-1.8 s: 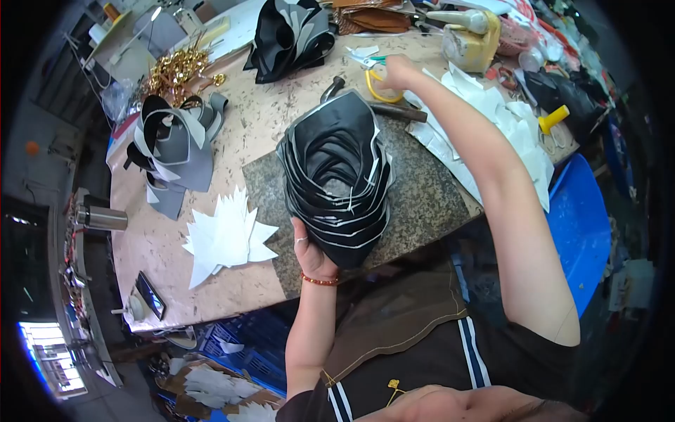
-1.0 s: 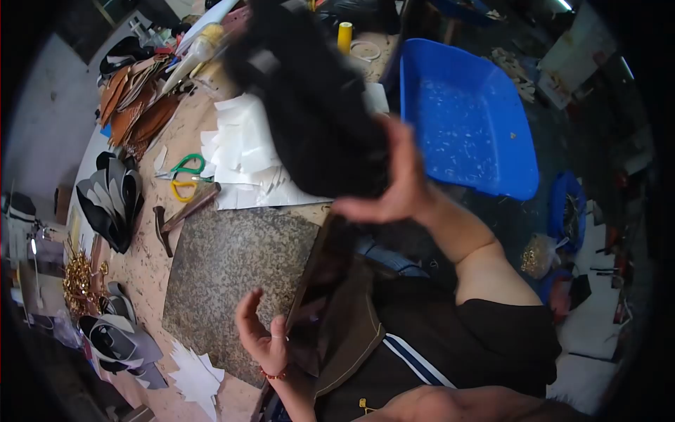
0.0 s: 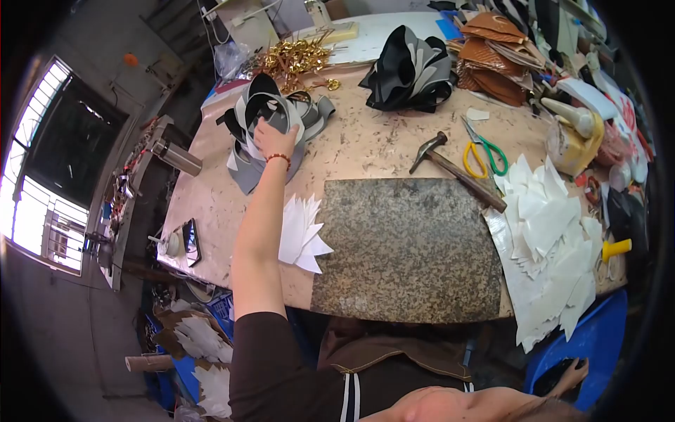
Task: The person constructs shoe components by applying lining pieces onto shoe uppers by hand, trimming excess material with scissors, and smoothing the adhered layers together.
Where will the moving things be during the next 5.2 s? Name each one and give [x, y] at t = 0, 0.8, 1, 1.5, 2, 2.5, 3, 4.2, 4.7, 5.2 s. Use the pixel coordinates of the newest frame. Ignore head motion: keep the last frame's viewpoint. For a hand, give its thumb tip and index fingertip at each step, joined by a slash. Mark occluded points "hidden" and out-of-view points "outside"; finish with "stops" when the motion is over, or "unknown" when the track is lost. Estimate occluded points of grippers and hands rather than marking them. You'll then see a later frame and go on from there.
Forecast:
grey shoe upper with black lining: [264, 118] [171, 62] [300, 96] [352, 182] [146, 131] [392, 285] stops
grey shoe upper with black lining: hidden [205, 44] [391, 78] [391, 189] [349, 175] [346, 154] [368, 174] stops
white pointed toe lining piece: hidden hidden hidden hidden hidden hidden [289, 236] [382, 221] [391, 236] [398, 239]
left hand: [296, 129]/[263, 117] [184, 84]/[169, 74] [279, 151]/[278, 107] [368, 179]/[358, 174] [117, 119]/[127, 108] [348, 342]/[373, 291] [294, 238]/[284, 226] [369, 237]/[360, 224] [369, 253]/[369, 248] [353, 351]/[363, 343]
right hand: [579, 359]/[587, 357] [595, 290]/[599, 284] [565, 264]/[568, 258] [406, 197]/[401, 181] [395, 161]/[398, 153] [374, 156]/[376, 137] [325, 250]/[321, 226] [399, 227]/[399, 230] [405, 241]/[415, 245] [410, 202]/[407, 186]

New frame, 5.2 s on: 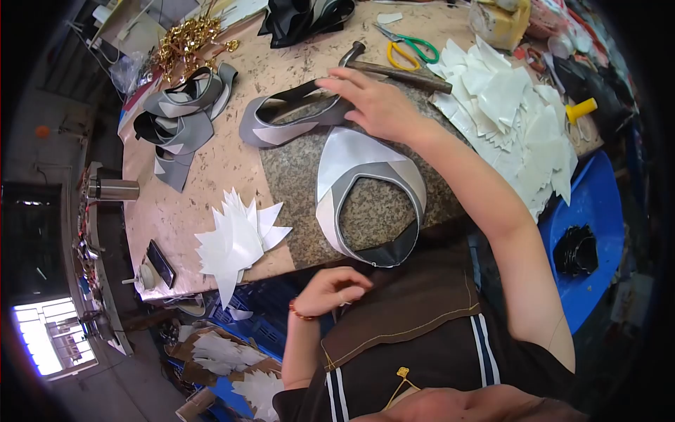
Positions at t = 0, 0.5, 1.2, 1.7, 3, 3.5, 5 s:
grey shoe upper with black lining: [371, 200] [350, 201] [388, 173] [420, 141] [363, 176] stops
white pointed toe lining piece: [350, 151] [340, 154] hidden hidden [418, 156] stops
off-white curved lining piece: hidden hidden hidden hidden hidden [546, 147] [590, 171]
left hand: [359, 292]/[365, 279] [349, 257]/[338, 204] [414, 206]/[410, 179] [349, 165]/[372, 153] [524, 167]/[507, 122] [523, 175]/[530, 150] [523, 172]/[527, 144]
right hand: [346, 108]/[336, 92] [373, 137]/[365, 126] [403, 116]/[408, 113] [568, 117]/[566, 108] [531, 117]/[530, 103] [546, 161]/[543, 143] [608, 162]/[603, 155]

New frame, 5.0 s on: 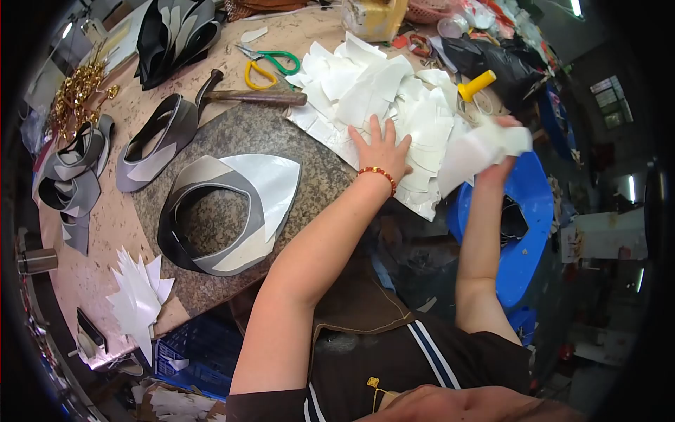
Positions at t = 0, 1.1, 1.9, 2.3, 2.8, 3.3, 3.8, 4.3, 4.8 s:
grey shoe upper with black lining: [225, 214] [225, 214] [226, 225] [263, 196] [265, 209] [267, 185] [265, 185] [267, 181] [248, 192]
white pointed toe lining piece: [273, 181] [273, 181] [266, 181] hidden hidden hidden hidden hidden [304, 155]
off-white curved lining piece: [490, 146] [541, 169] [297, 258] [256, 263] [245, 254] [224, 242] [226, 240] [229, 243] [223, 241]
long off-white lining sheet: [460, 164] [416, 169] [373, 162] hidden hidden hidden hidden hidden hidden
left hand: [407, 166]/[407, 135] [414, 169]/[407, 149] [177, 244]/[162, 244] [202, 259]/[181, 219] [193, 253]/[184, 221] [193, 236]/[192, 223] [192, 238]/[191, 223] [207, 236]/[185, 208] [206, 242]/[163, 211]
right hand: [513, 131]/[505, 126] [547, 154]/[545, 147] [302, 261]/[296, 263] [262, 256]/[262, 245] [243, 230]/[234, 217] [222, 227]/[230, 221] [223, 228]/[235, 224] [241, 228]/[244, 217] [250, 248]/[247, 240]

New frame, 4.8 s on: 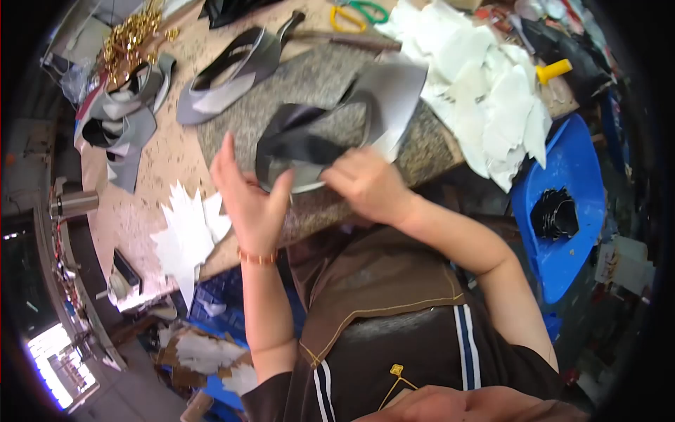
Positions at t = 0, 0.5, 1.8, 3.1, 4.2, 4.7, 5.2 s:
green and yellow scissors: [354, 14] [345, 10] [336, 195] [348, 196] [325, 193] [400, 65] [371, 0]
grey shoe upper with black lining: [337, 129] [267, 164] [280, 179] [291, 179] [299, 172] [289, 175] [305, 170]
white pointed toe lining piece: [399, 100] [308, 121] [349, 134] hidden hidden [354, 153] [361, 148]
off-white curved lining piece: [304, 177] [232, 217] [285, 221] [289, 218] [290, 212] [253, 211] [258, 215]
left hand: [288, 174]/[243, 135] [240, 210]/[181, 219] [256, 218]/[240, 203] [260, 222]/[243, 198] [265, 214]/[254, 194] [223, 247]/[193, 202] [284, 236]/[270, 219]
right hand: [336, 187]/[334, 177] [352, 6]/[361, 4] [346, 222]/[343, 183] [350, 233]/[349, 181] [320, 225]/[337, 185] [388, 81]/[398, 72] [448, 48]/[457, 43]

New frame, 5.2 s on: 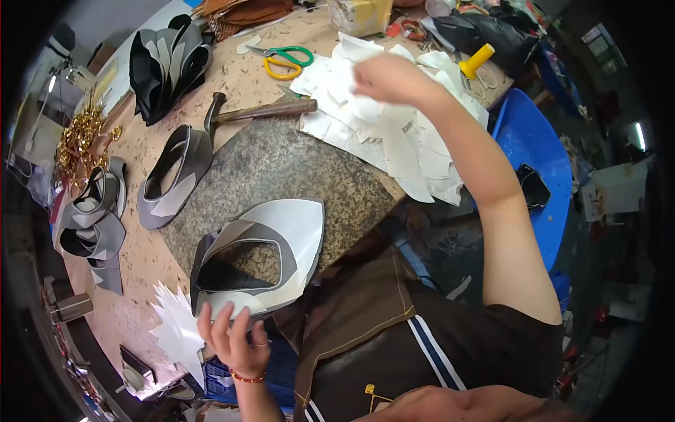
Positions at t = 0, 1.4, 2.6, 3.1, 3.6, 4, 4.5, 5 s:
grey shoe upper with black lining: [258, 258] [250, 258] [250, 258] [250, 258] [250, 258] [250, 258] [294, 297] [273, 350]
white pointed toe lining piece: [299, 225] [280, 214] hidden hidden hidden hidden [356, 246] [303, 395]
off-white curved lining piece: hidden hidden [369, 222] [440, 197] [552, 182] [461, 191] [412, 142] [266, 286]
white half-round lining piece: hidden hidden hidden [388, 214] [426, 172] [381, 123] [388, 131] [388, 131]
long off-white lining sheet: [403, 158] [414, 174] [438, 93] [438, 93] [438, 93] [438, 93] hidden hidden
left hand: [256, 320]/[241, 310] [382, 137]/[385, 131] [373, 221]/[364, 201] [422, 208]/[416, 199] [437, 170]/[428, 169] [384, 182]/[373, 132] [261, 348]/[240, 326] [225, 311]/[206, 295]
right hand: [358, 93]/[366, 84] [419, 161]/[424, 150] [377, 197]/[376, 182] [467, 169]/[470, 156] [579, 177]/[579, 181] [482, 160]/[472, 160] [407, 132]/[394, 122] [280, 282]/[273, 268]

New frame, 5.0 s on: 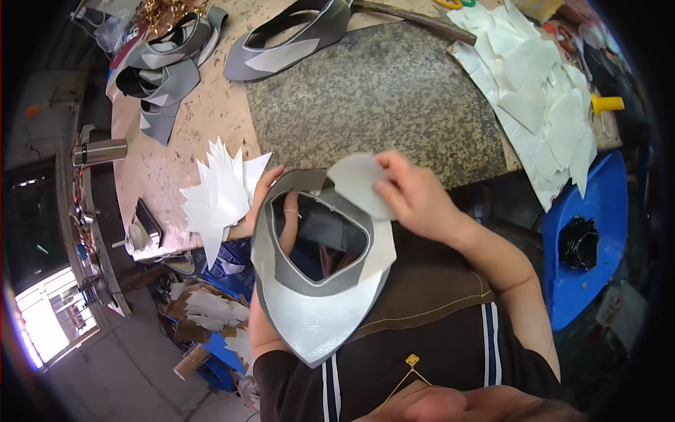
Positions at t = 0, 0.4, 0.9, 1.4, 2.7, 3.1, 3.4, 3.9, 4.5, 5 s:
grey shoe upper with black lining: [322, 258] [359, 243] [361, 242] [368, 242] [332, 160] [381, 126] [415, 137] [361, 160] [410, 89] [424, 103]
white pointed toe lining piece: [316, 320] [367, 307] [376, 308] [385, 311] hidden hidden hidden hidden hidden hidden
off-white curved lining piece: [361, 183] [358, 171] [348, 173] [354, 172] hidden hidden hidden hidden [407, 96] hidden
left hand: [292, 193]/[280, 166] [305, 174]/[290, 144] [302, 186]/[270, 171] [351, 207]/[355, 190] [365, 190]/[358, 145] [417, 171]/[408, 138] [384, 153]/[390, 120] [372, 260]/[372, 217] [388, 123]/[389, 121] [391, 124]/[382, 112]
right hand: [381, 186]/[378, 167] [370, 166]/[373, 158] [372, 171]/[376, 165] [374, 167]/[381, 162] [405, 210]/[408, 189] [429, 211]/[425, 200] [462, 192]/[450, 183] [402, 216]/[393, 200] [433, 129]/[438, 125] [424, 121]/[443, 101]

